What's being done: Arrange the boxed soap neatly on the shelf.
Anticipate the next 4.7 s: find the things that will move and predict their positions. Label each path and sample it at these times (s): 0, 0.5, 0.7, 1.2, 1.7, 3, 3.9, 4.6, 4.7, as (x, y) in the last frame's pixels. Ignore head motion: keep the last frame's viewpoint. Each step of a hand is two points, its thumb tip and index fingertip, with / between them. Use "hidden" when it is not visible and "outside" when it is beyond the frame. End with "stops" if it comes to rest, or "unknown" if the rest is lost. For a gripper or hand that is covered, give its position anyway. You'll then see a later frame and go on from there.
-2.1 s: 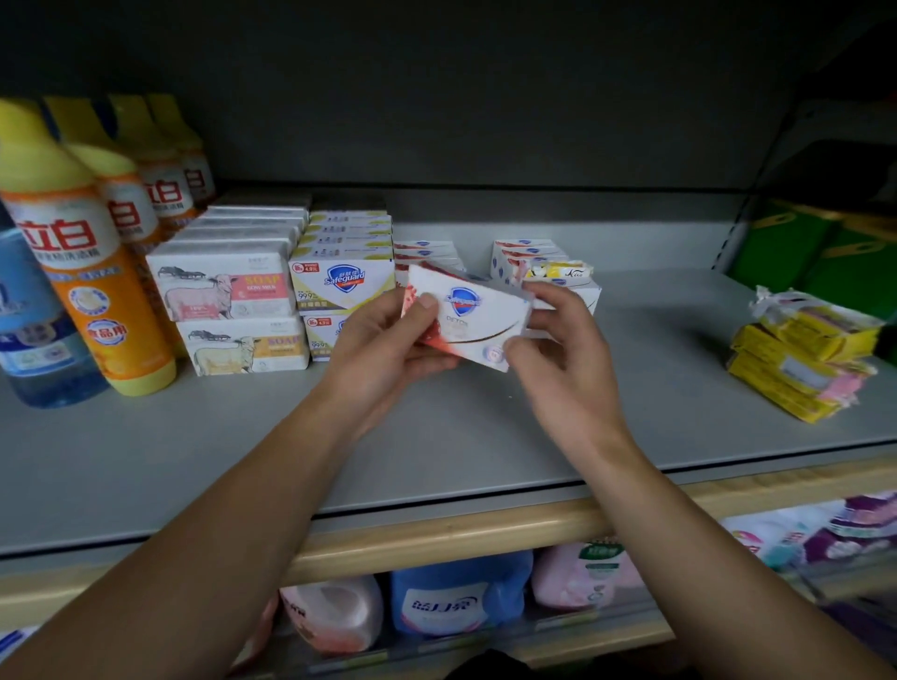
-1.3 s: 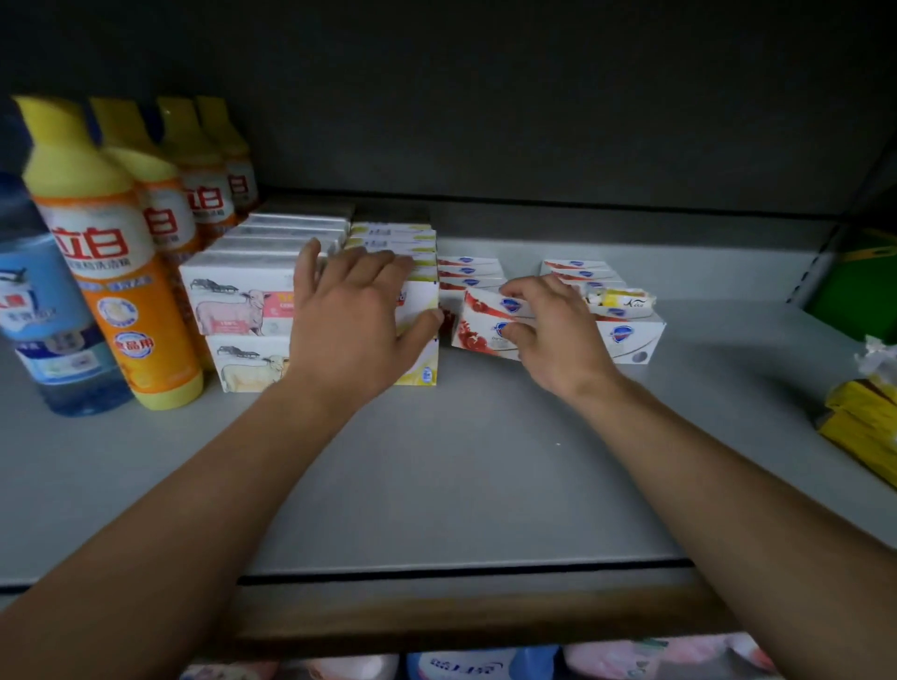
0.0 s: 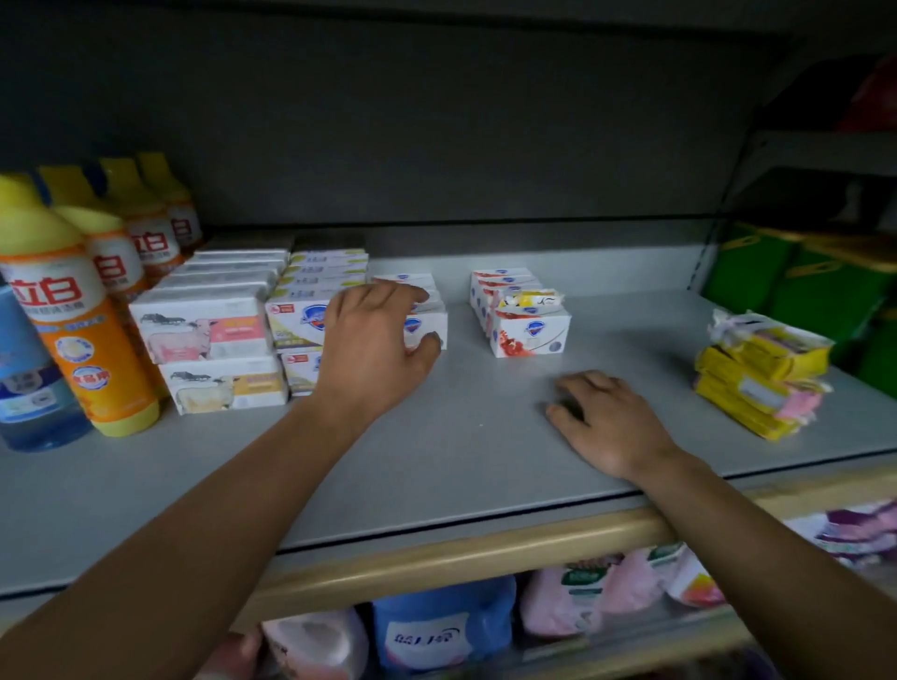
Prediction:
white and red pomegranate soap box: (531, 332) (531, 332) (541, 331) (502, 353) (448, 344) (463, 337) (474, 332) (468, 337) (449, 332)
left hand: (433, 336)/(423, 301) (519, 341)/(511, 305) (521, 339)/(506, 302) (478, 371)/(474, 333) (425, 323)/(427, 339) (430, 323)/(440, 314) (442, 329)/(455, 331) (385, 292)/(370, 269) (355, 300)/(332, 276)
right hand: (547, 404)/(556, 385) (548, 405)/(558, 391) (548, 407)/(559, 392) (551, 409)/(558, 388) (494, 373)/(491, 322) (494, 357)/(495, 322) (517, 351)/(502, 320) (471, 338)/(472, 310) (452, 337)/(454, 304)

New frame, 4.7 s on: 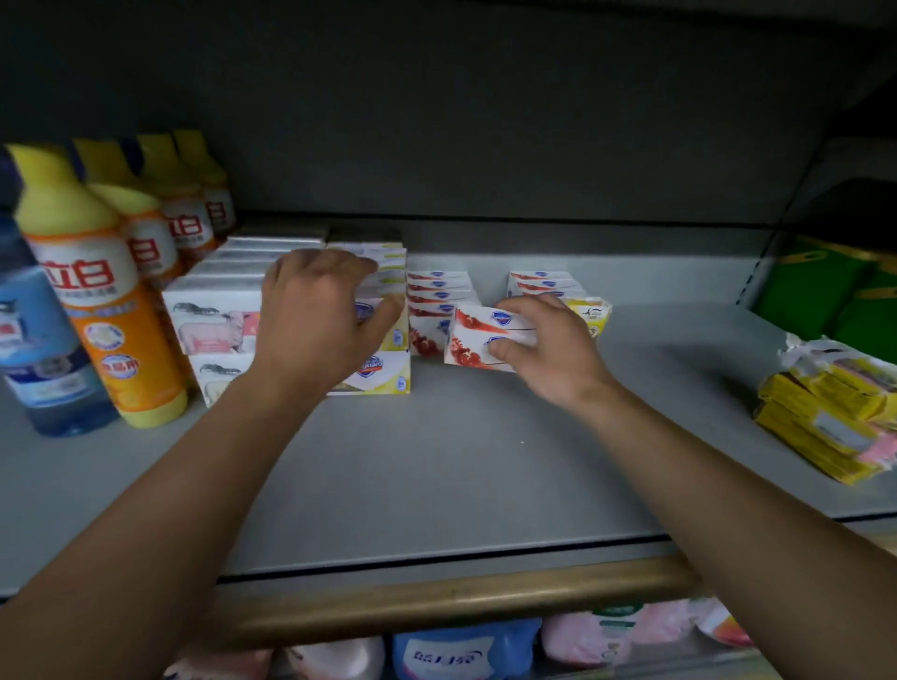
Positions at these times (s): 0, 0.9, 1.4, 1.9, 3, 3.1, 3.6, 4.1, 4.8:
white and red pomegranate soap box: (489, 338) (453, 344) stops
yellow and white wrapped soap bar: (586, 314) (586, 314) (586, 314) (582, 325) (581, 361) (581, 359) (582, 373) (711, 335) (840, 339)
left hand: (394, 299)/(368, 272) (397, 314)/(365, 274) (563, 324)/(540, 290) (564, 328)/(552, 297) (550, 368)/(547, 331) (558, 369)/(557, 325) (565, 371)/(556, 352) (588, 426)/(569, 387) (591, 448)/(575, 401)
right hand: (490, 343)/(494, 307) (491, 359)/(502, 322) (578, 408)/(592, 386) (589, 410)/(600, 396) (593, 403)/(623, 334) (601, 393)/(624, 338) (585, 413)/(608, 338) (709, 357)/(743, 299) (830, 345)/(871, 318)

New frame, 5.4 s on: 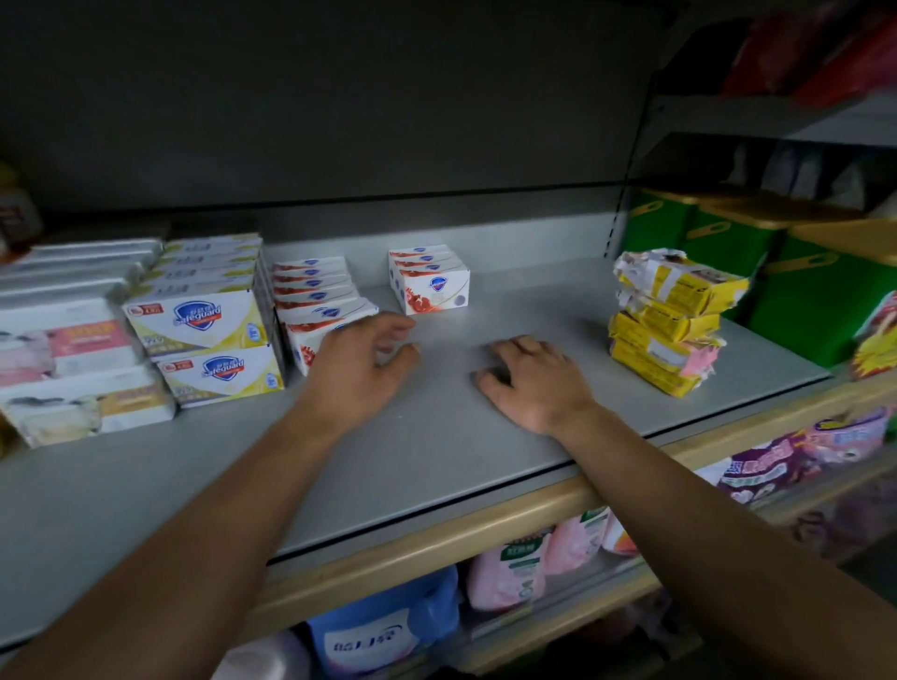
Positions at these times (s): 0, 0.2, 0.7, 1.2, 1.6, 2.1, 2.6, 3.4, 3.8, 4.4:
white and red pomegranate soap box: (436, 289) (436, 289) (440, 286) (435, 292) (462, 283) (398, 358) (388, 335) (406, 321) (406, 319) (359, 337)
left hand: (413, 346)/(412, 326) (406, 308)/(405, 295) (432, 303)/(418, 268) (427, 302)/(409, 259) (453, 292)/(443, 256) (382, 350)/(370, 322) (350, 315)/(356, 319) (350, 306)/(366, 338) (348, 329)/(352, 316) (320, 293)/(379, 300)
right hand: (477, 373)/(493, 350) (478, 372)/(491, 352) (480, 372)/(491, 353) (482, 372)/(490, 353) (483, 373)/(492, 356) (481, 374)/(491, 348) (412, 371)/(408, 296) (436, 317)/(415, 330) (438, 324)/(424, 314) (335, 387)/(324, 345)

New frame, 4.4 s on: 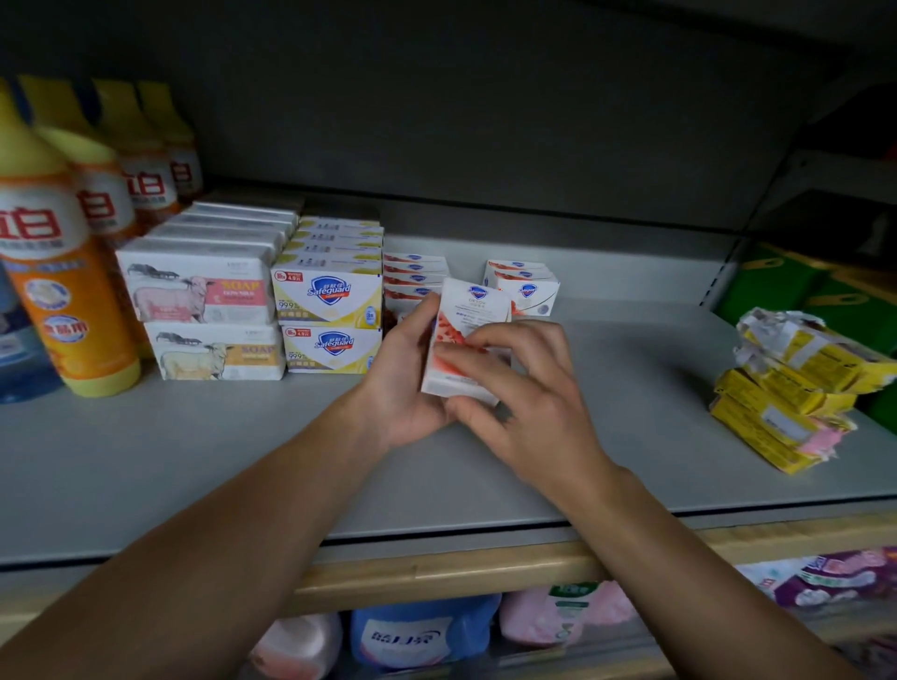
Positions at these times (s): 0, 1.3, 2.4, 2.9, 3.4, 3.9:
white and red pomegranate soap box: (468, 341) (448, 350) (438, 360) stops
white and red pomegranate soap box: (527, 293) (527, 293) (527, 293) (527, 293) (532, 296) (575, 288)
left hand: (448, 292)/(502, 309) (372, 301)/(352, 260) (370, 302)/(350, 259) (517, 294)/(511, 262) (529, 306)/(512, 268) (565, 295)/(561, 256)
right hand: (450, 386)/(451, 343) (457, 352)/(454, 309) (480, 337)/(494, 289) (565, 388)/(579, 362) stops

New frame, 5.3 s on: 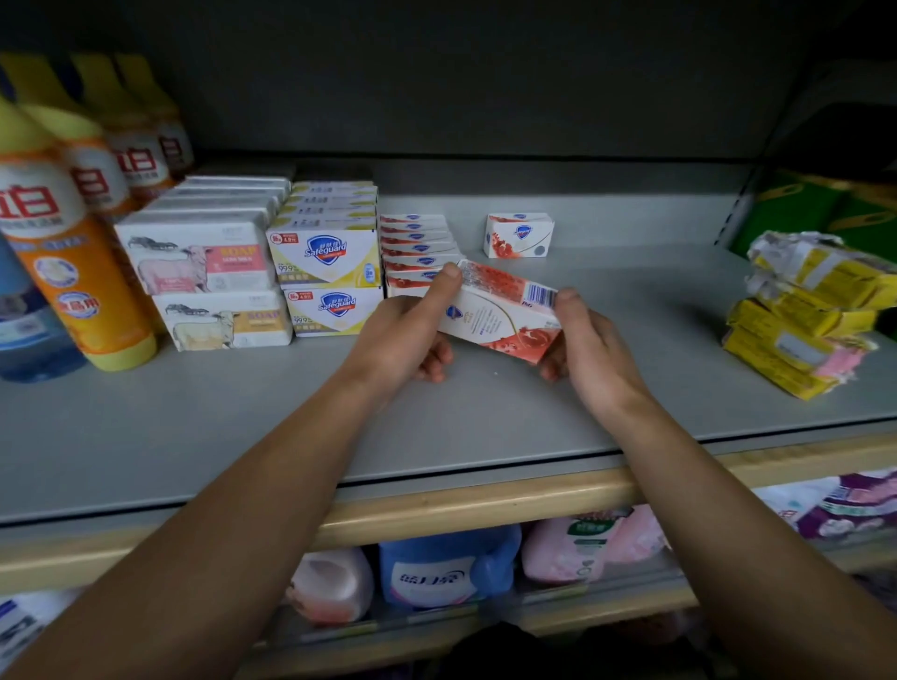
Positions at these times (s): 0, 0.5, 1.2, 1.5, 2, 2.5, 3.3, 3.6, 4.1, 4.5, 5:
white and red pomegranate soap box: (500, 313) (499, 285) (469, 288) (463, 300) (492, 270) (510, 311) (432, 202) (419, 214) stops
left hand: (454, 263)/(461, 321) (461, 287)/(459, 277) (430, 250)/(484, 265) (437, 250)/(501, 274) (454, 269)/(468, 260) (487, 301)/(484, 269) (362, 241)/(337, 219) stops
right hand: (562, 291)/(524, 327) (553, 292)/(535, 287) (476, 328)/(473, 290) (460, 347)/(455, 324) (539, 286)/(540, 261) (530, 304)/(521, 287) (439, 201)/(438, 169) (424, 205)/(421, 178) (441, 195)/(460, 171) (434, 301)/(446, 261) (417, 211)/(426, 172)

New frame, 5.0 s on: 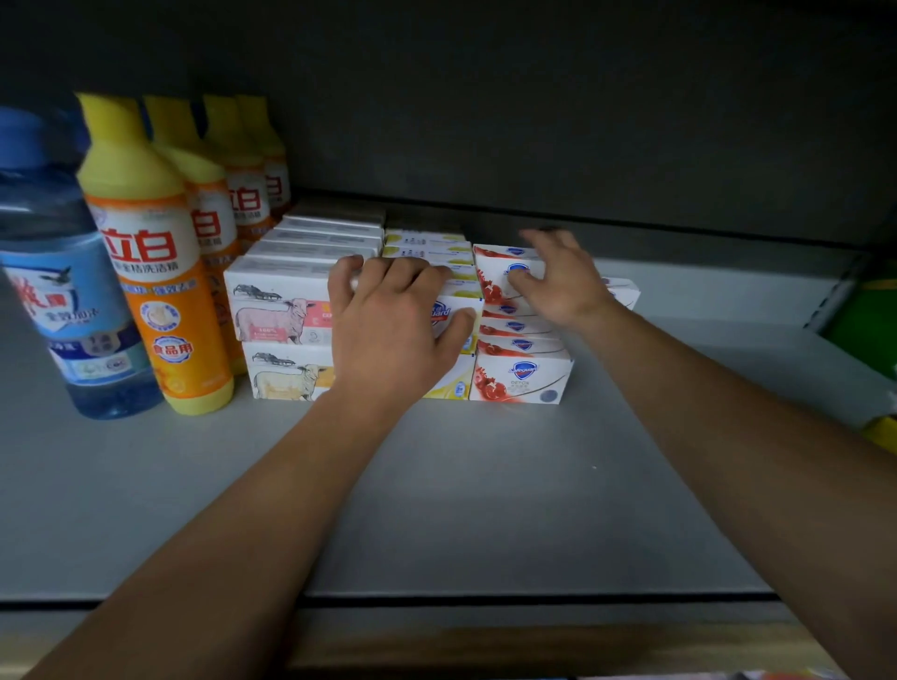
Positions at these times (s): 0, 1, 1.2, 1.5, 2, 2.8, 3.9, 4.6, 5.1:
white and red pomegranate soap box: (512, 275) (522, 305) stops
white and red pomegranate soap box: (622, 293) (622, 293) (622, 293) (622, 293) (622, 293) (620, 307) (576, 428) (580, 424) (541, 379)
left hand: (464, 303)/(435, 275) (464, 302)/(435, 273) (462, 303)/(434, 274) (465, 312)/(437, 268) (675, 281)/(655, 245) (626, 307)/(614, 279) (537, 399)/(535, 429) (525, 397)/(526, 428) (499, 388)/(503, 370)
right hand: (510, 272)/(521, 232) (519, 297)/(518, 258) (518, 297)/(519, 255) (565, 297)/(580, 250) (647, 407)/(654, 383) (651, 408)/(656, 381) (643, 405)/(602, 454) (632, 447)/(625, 430) (588, 424)/(573, 408)

